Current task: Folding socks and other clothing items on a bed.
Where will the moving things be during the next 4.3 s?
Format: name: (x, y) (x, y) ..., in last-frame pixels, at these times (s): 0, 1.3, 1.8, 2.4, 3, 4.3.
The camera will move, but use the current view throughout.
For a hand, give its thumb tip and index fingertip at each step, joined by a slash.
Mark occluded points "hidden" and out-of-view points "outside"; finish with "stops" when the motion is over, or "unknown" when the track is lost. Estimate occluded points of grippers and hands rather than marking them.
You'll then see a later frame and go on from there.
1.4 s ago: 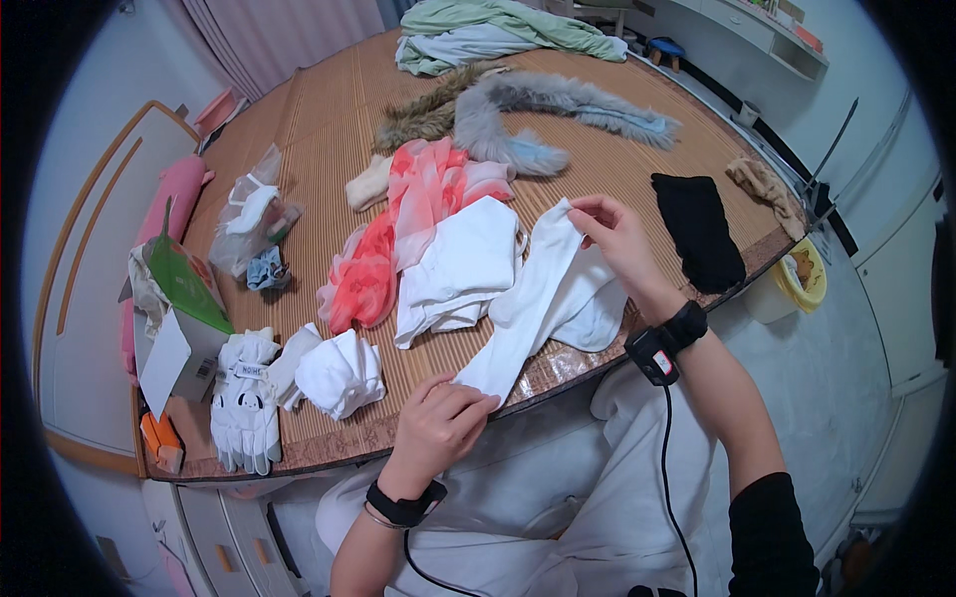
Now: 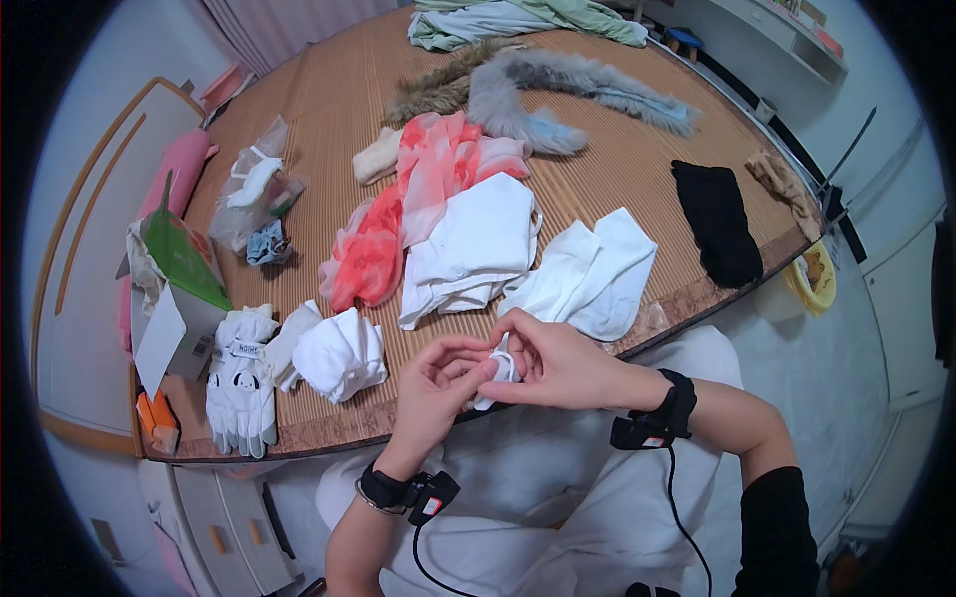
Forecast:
left hand: (489, 367)/(482, 345) (492, 382)/(488, 378) (549, 447)/(532, 439) (531, 425)/(514, 391) (522, 397)/(500, 362) (495, 382)/(477, 359)
right hand: (495, 386)/(503, 352) (508, 367)/(499, 337) (499, 367)/(488, 307) (492, 352)/(485, 295) (493, 354)/(486, 303) (494, 351)/(511, 338)

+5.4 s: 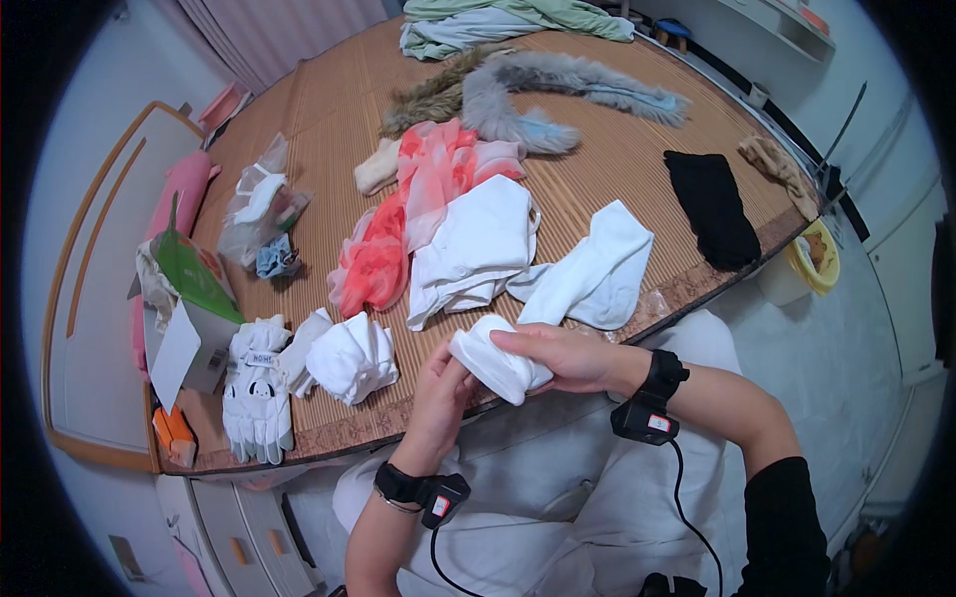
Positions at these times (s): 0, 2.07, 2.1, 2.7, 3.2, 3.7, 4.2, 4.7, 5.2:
white sock: (499, 360) (505, 347) (505, 349) (488, 368) (488, 373) (484, 379) (483, 367) (475, 381) (483, 375)
left hand: (463, 347)/(474, 344) (440, 364)/(443, 356) (446, 365)/(447, 355) (441, 363)/(434, 355) (439, 365)/(431, 352) (465, 369)/(452, 353) (449, 361)/(453, 344) (445, 362)/(446, 354) (441, 358)/(443, 350)
right hand: (491, 335)/(473, 365) (537, 317)/(532, 295) (526, 336)/(519, 312) (495, 352)/(489, 337) (489, 353)/(495, 339) (488, 359)/(479, 344) (491, 338)/(489, 325) (485, 366)/(483, 351) (488, 355)/(481, 350)

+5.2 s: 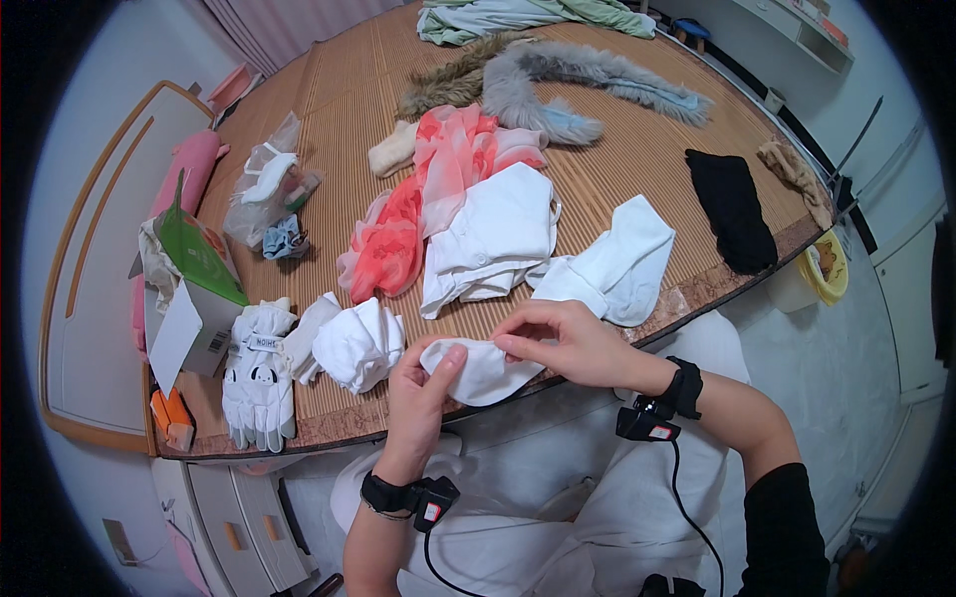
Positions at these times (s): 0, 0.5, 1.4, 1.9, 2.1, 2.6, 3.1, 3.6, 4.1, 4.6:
white sock: (499, 369) (491, 366) (490, 349) (511, 325) (516, 324) (511, 334) (519, 320) (534, 311) (519, 351) (528, 338)
small pile of white socks: (627, 260) (627, 260) (637, 246) (660, 240) stops
left hand: (456, 349)/(457, 341) (456, 343)/(460, 338) (386, 348)/(381, 343) (409, 363)/(399, 344) (424, 374)/(422, 351) (444, 373)/(443, 374) (399, 362)/(405, 361) (417, 354)/(422, 353) (413, 352)/(418, 351) (432, 366)/(428, 363)
right hand: (506, 348)/(498, 343) (509, 330)/(497, 343) (556, 295)/(555, 273) (641, 236)/(640, 219) (611, 246)/(614, 232) (577, 279)/(581, 249) (621, 247)/(616, 242) (634, 238)/(627, 232) (598, 298)/(580, 281) (620, 286)/(601, 261)

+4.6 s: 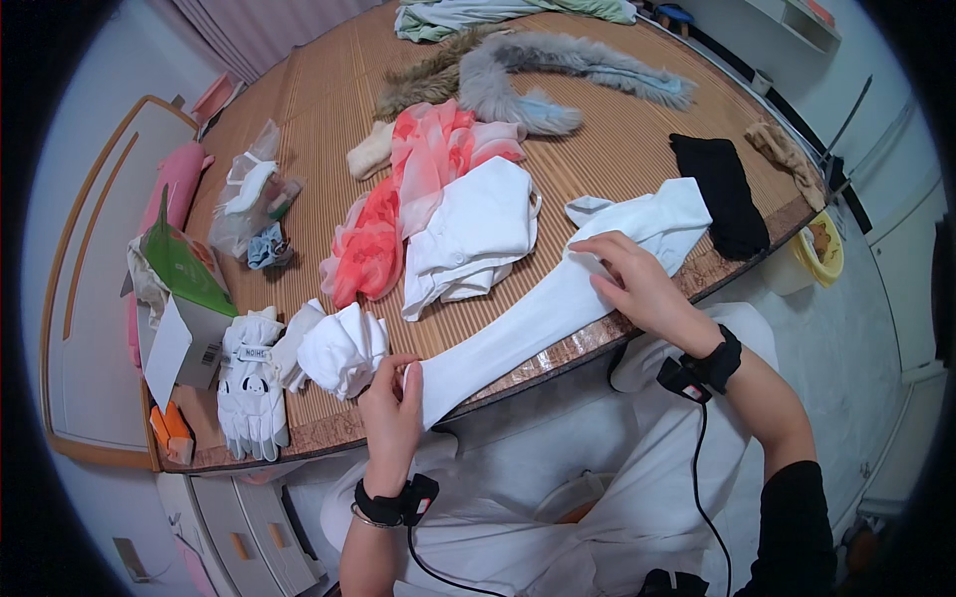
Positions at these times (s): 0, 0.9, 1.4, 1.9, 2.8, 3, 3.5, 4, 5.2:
white sock: (511, 336) (494, 338) (493, 339) (501, 325) (518, 319) (518, 319) (508, 320) (485, 338) (503, 325)
left hand: (416, 368)/(412, 365) (402, 378)/(396, 382) (419, 387)/(404, 383) (431, 395)/(417, 384) (451, 396)/(441, 390) (448, 394)/(439, 387) (428, 389)/(418, 385) (426, 378)/(410, 365) (491, 369)/(487, 359)
right hand: (603, 278)/(582, 253) (572, 314)/(560, 277) (565, 302)/(554, 275) (509, 382)/(498, 367) (470, 385)/(463, 374) (470, 389)/(462, 376) (473, 381)/(463, 368) (509, 340)/(507, 329) (552, 329)/(540, 315)

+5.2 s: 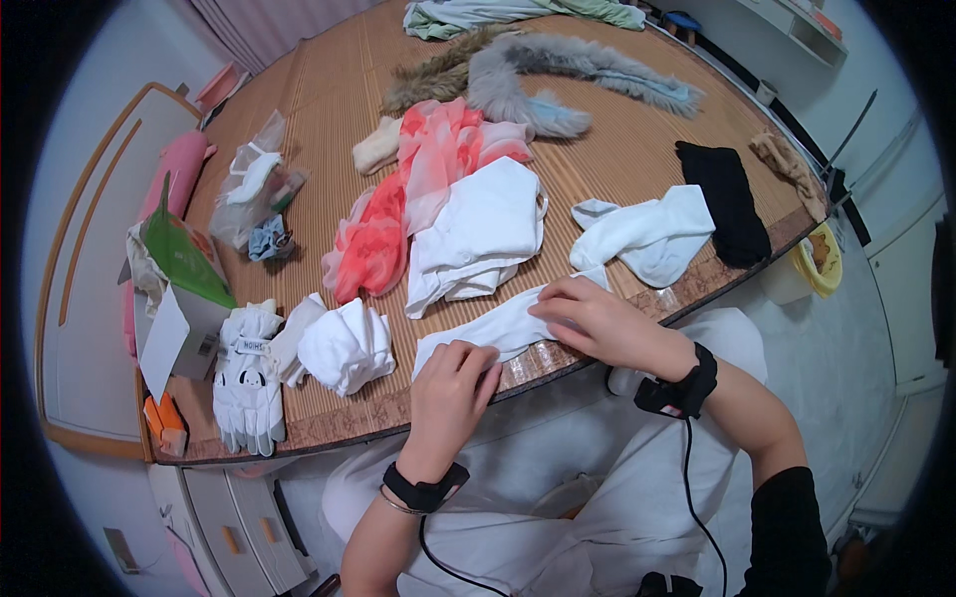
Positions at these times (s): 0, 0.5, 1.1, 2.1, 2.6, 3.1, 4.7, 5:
white sock: (508, 324) (500, 331) (520, 315) (527, 310) (524, 310) (530, 314) (495, 314) (497, 332)
left hand: (494, 368)/(491, 358) (460, 389)/(454, 382) (424, 343)/(423, 330) (425, 349)/(417, 348) (407, 348)/(401, 349) (403, 355)/(398, 357) (489, 363)/(478, 344) (470, 362)/(464, 333)
right hand: (557, 329)/(545, 315) (569, 325)/(547, 304) (604, 282)/(623, 275) (615, 245)/(607, 252) (610, 277)/(605, 266) (640, 268)/(633, 259) (498, 357)/(492, 332) (525, 318)/(516, 303)

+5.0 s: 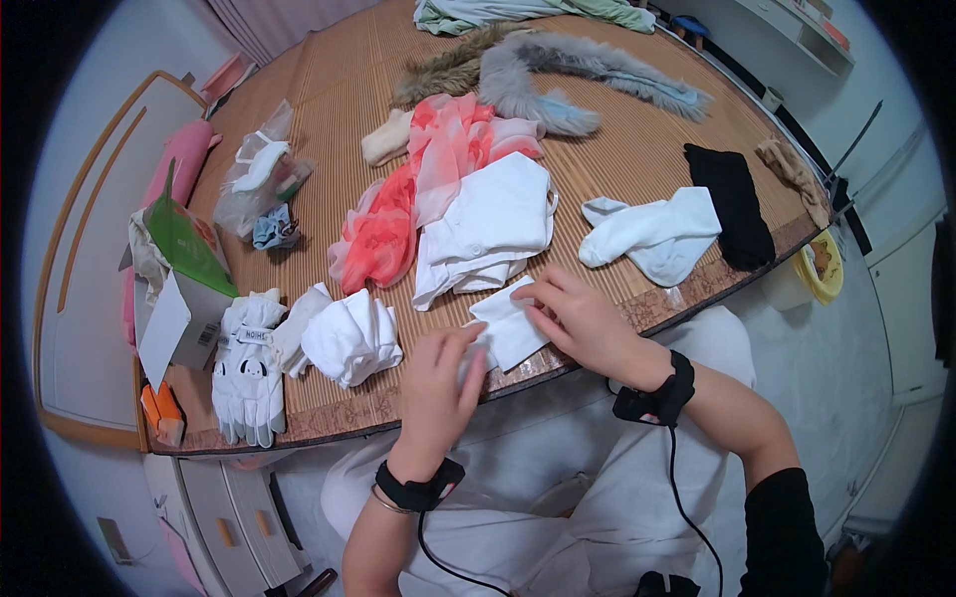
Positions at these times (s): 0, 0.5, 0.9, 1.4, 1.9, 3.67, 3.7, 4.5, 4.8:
white sock: (506, 327) (507, 319) (499, 333) (499, 329) (484, 356) (503, 340) (503, 340) (508, 373) (506, 382)
left hand: (478, 356)/(473, 327) (510, 368)/(510, 342) (451, 360)/(434, 339) (455, 351)/(435, 335) (419, 325)/(484, 327) (480, 363)/(465, 328) (477, 360)/(461, 328) (462, 361)/(467, 334) (472, 373)/(475, 345)
right hand: (534, 313)/(526, 298) (540, 306)/(529, 275) (542, 317)/(549, 284) (528, 309)/(520, 295) (511, 338)/(485, 316) (519, 360)/(514, 318) (519, 361)/(514, 319) (515, 351)/(512, 347) (512, 360)/(511, 354)

